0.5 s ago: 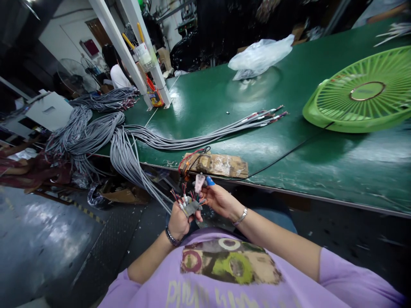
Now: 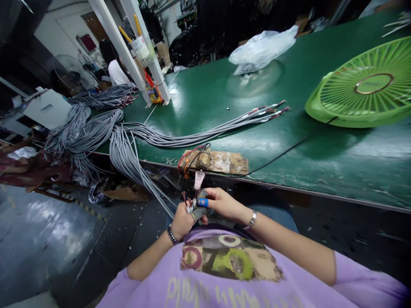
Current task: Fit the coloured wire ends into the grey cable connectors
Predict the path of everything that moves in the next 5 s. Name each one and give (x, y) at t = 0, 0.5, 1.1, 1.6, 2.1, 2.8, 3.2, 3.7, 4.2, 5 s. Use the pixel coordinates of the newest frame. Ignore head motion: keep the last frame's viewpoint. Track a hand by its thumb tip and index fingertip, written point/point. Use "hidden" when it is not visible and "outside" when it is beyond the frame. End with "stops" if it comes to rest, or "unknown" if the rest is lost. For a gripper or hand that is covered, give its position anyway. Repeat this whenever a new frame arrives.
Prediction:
bunch of grey cables with coloured wire ends: (196, 212) (192, 206) (188, 206) (190, 208) (186, 208) (192, 201) (190, 207) (189, 202) (191, 208) (191, 209)
left hand: (207, 208)/(205, 216) (198, 200)/(201, 207) (194, 200)/(198, 204) (197, 201)/(200, 205) (192, 200)/(195, 205) (200, 196)/(201, 201) (197, 200)/(200, 205) (195, 196)/(197, 201) (196, 201)/(199, 209) (197, 203)/(200, 207)
right hand: (198, 202)/(200, 205) (203, 197)/(204, 199) (196, 196)/(201, 200) (194, 196)/(197, 201) (207, 181)/(202, 189) (203, 173)/(197, 180) (205, 171)/(199, 183) (201, 173)/(196, 178) (202, 196)/(202, 199) (200, 198)/(202, 202)

